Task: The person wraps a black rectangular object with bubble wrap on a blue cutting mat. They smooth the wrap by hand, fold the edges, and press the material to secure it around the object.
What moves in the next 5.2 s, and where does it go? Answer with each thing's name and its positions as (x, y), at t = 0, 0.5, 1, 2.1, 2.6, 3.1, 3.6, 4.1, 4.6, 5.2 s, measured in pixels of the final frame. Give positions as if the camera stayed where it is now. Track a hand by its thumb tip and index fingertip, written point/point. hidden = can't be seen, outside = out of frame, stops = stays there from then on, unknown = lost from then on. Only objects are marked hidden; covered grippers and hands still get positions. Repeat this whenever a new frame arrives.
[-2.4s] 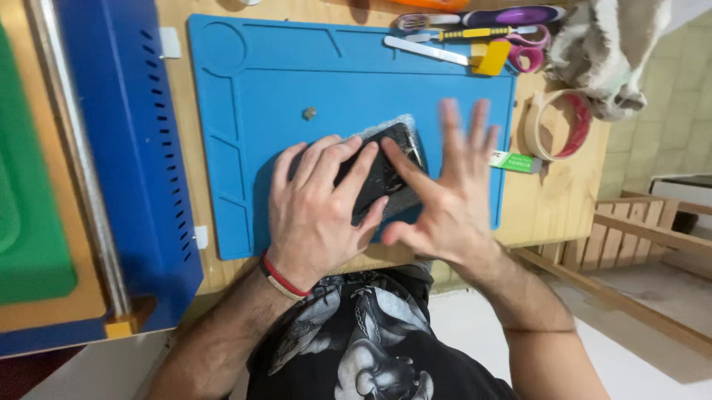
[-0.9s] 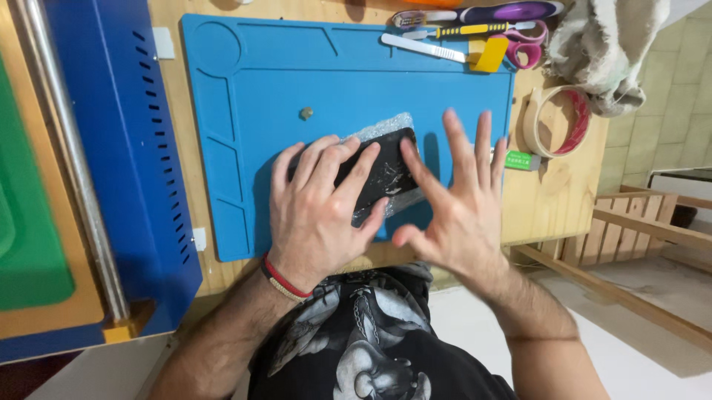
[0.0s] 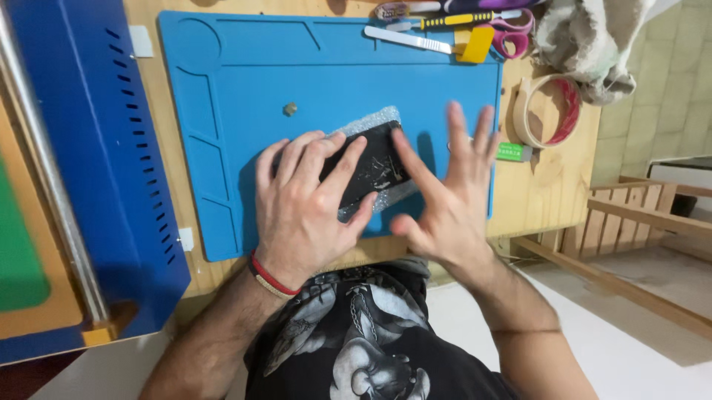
right hand: (391, 229)/(395, 135) (407, 260)/(400, 174) (385, 243)/(377, 149) (390, 261)/(373, 164) (394, 257)/(377, 163) (420, 177)/(421, 182) (374, 238)/(371, 164) (382, 267)/(372, 173) (390, 276)/(380, 185) (390, 242)/(379, 152)

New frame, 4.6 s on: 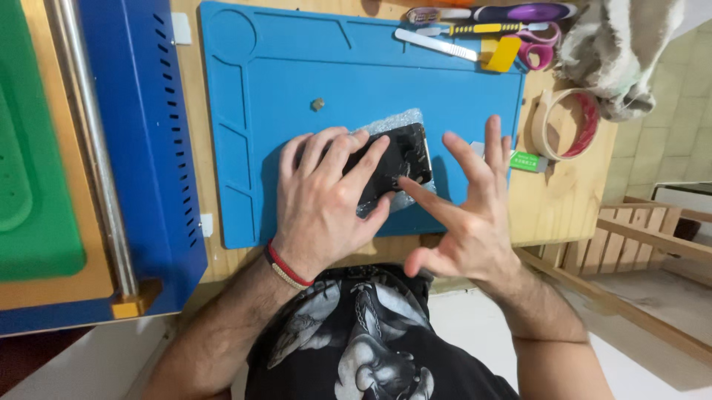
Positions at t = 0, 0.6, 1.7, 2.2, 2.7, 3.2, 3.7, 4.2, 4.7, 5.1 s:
right hand: (405, 273)/(399, 184) (408, 240)/(400, 152) (418, 256)/(412, 165) (427, 248)/(420, 156) (427, 271)/(416, 185) (414, 256)/(412, 165) (412, 255)/(406, 160) (430, 246)/(416, 159) (432, 261)/(423, 171) (428, 247)/(410, 159)

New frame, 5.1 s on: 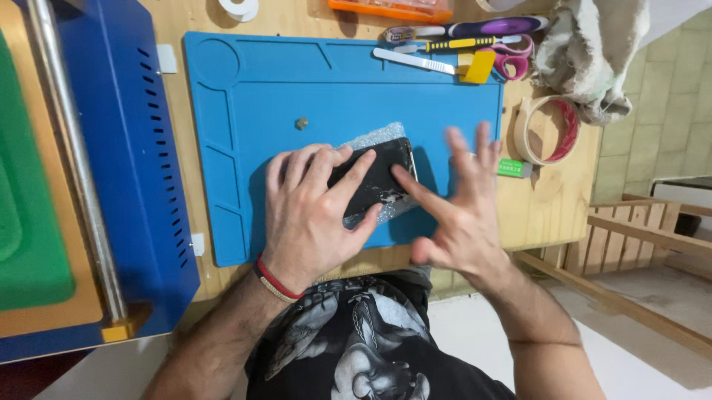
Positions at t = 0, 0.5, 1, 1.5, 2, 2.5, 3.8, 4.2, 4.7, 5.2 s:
left hand: (374, 203)/(370, 156) (375, 203)/(372, 154) (374, 204)/(373, 155) (378, 208)/(372, 157) (385, 216)/(355, 161) (372, 239)/(337, 141) (356, 218)/(331, 169) stops
right hand: (415, 258)/(396, 173) (435, 275)/(409, 195) (400, 205)/(398, 183) (434, 189)/(423, 193) (395, 180)/(368, 168) (405, 187)/(376, 181) (370, 295)/(360, 204) (375, 292)/(368, 199) (382, 286)/(378, 195) (364, 281)/(367, 179)

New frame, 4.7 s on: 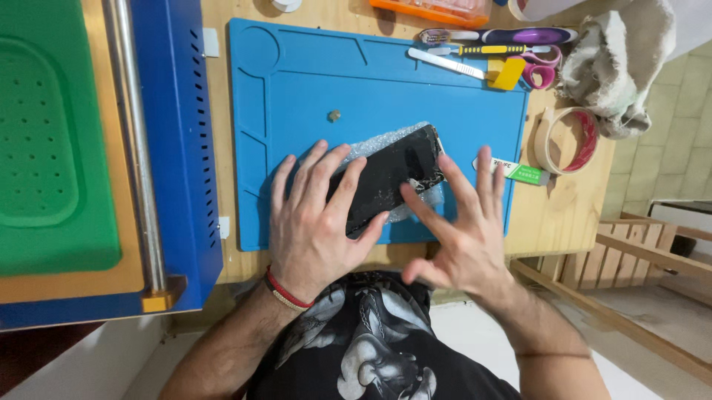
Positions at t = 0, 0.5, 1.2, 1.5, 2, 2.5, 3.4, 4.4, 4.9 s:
right hand: (403, 280)/(403, 192) (386, 274)/(393, 174) (409, 297)/(399, 202) (417, 303)/(395, 209) (406, 299)/(387, 203) (393, 284)/(389, 190) (394, 285)/(402, 196) (415, 272)/(411, 181) (417, 255)/(412, 169)

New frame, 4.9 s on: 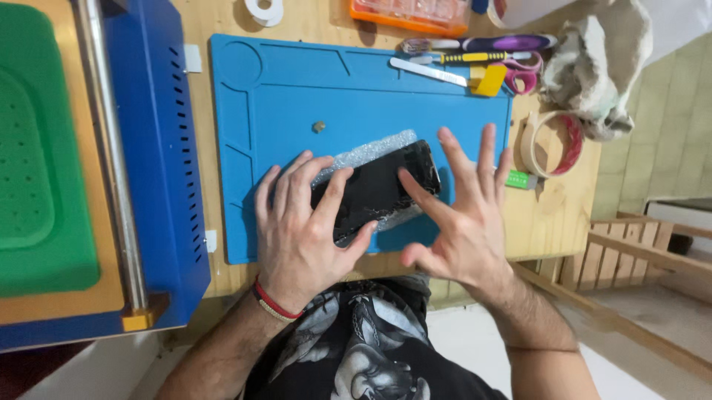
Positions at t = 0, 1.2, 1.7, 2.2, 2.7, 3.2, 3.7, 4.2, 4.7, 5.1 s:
black phone screen panel: (372, 193) (371, 191) (374, 160) (376, 157) (377, 162) stops
bubble wrap sheet: (367, 184) (367, 184) (367, 162) stops
left hand: (371, 220)/(349, 172) (373, 221)/(346, 174) (387, 246)/(340, 171) (385, 244)/(377, 170) (376, 231)/(374, 168) (373, 241)/(374, 169) stops
right hand: (402, 263)/(397, 176) (393, 251)/(405, 212) (416, 170)/(408, 166) (395, 180)/(386, 169) (391, 249)/(385, 187) (393, 273)/(376, 188) (390, 271)/(377, 189) (386, 279)/(365, 195) (394, 286)/(372, 198) (412, 299)/(392, 208)

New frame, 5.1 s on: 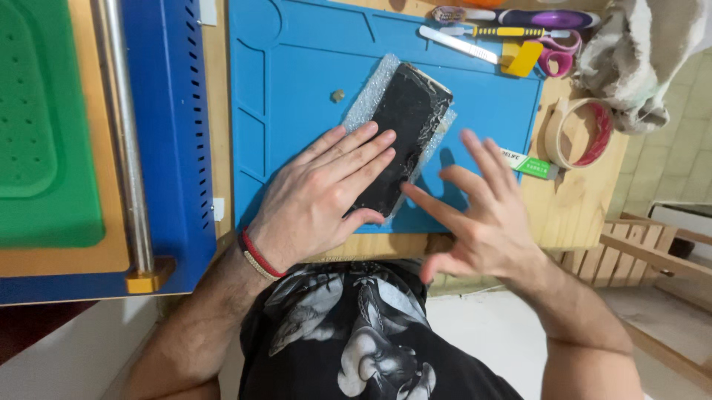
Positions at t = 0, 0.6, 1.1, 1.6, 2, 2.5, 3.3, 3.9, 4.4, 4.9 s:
black phone screen panel: (398, 141) (399, 142) (399, 143) (399, 140) (399, 142) (399, 143) (401, 141) (415, 138) (360, 120) (365, 123)
bubble wrap sheet: (392, 136) (392, 136) (392, 136) (392, 136) (392, 136) (392, 136) (392, 136) (382, 138) (407, 141) (407, 141)
left hand: (384, 221)/(394, 150) (385, 222)/(396, 149) (382, 222)/(396, 152) (384, 221)/(395, 150) (382, 221)/(396, 151) (378, 226)/(396, 154) (386, 220)/(398, 152) (419, 249)/(375, 171) (378, 155)/(367, 159) (378, 151)/(371, 152)
right hand: (423, 284)/(407, 189) (416, 274)/(398, 186) (409, 281)/(387, 195) (406, 288)/(378, 196) (415, 304)/(389, 209) (419, 312)/(395, 219) (436, 302)/(423, 222) (441, 181)/(456, 184) (395, 188)/(396, 179) (392, 182)/(403, 180)

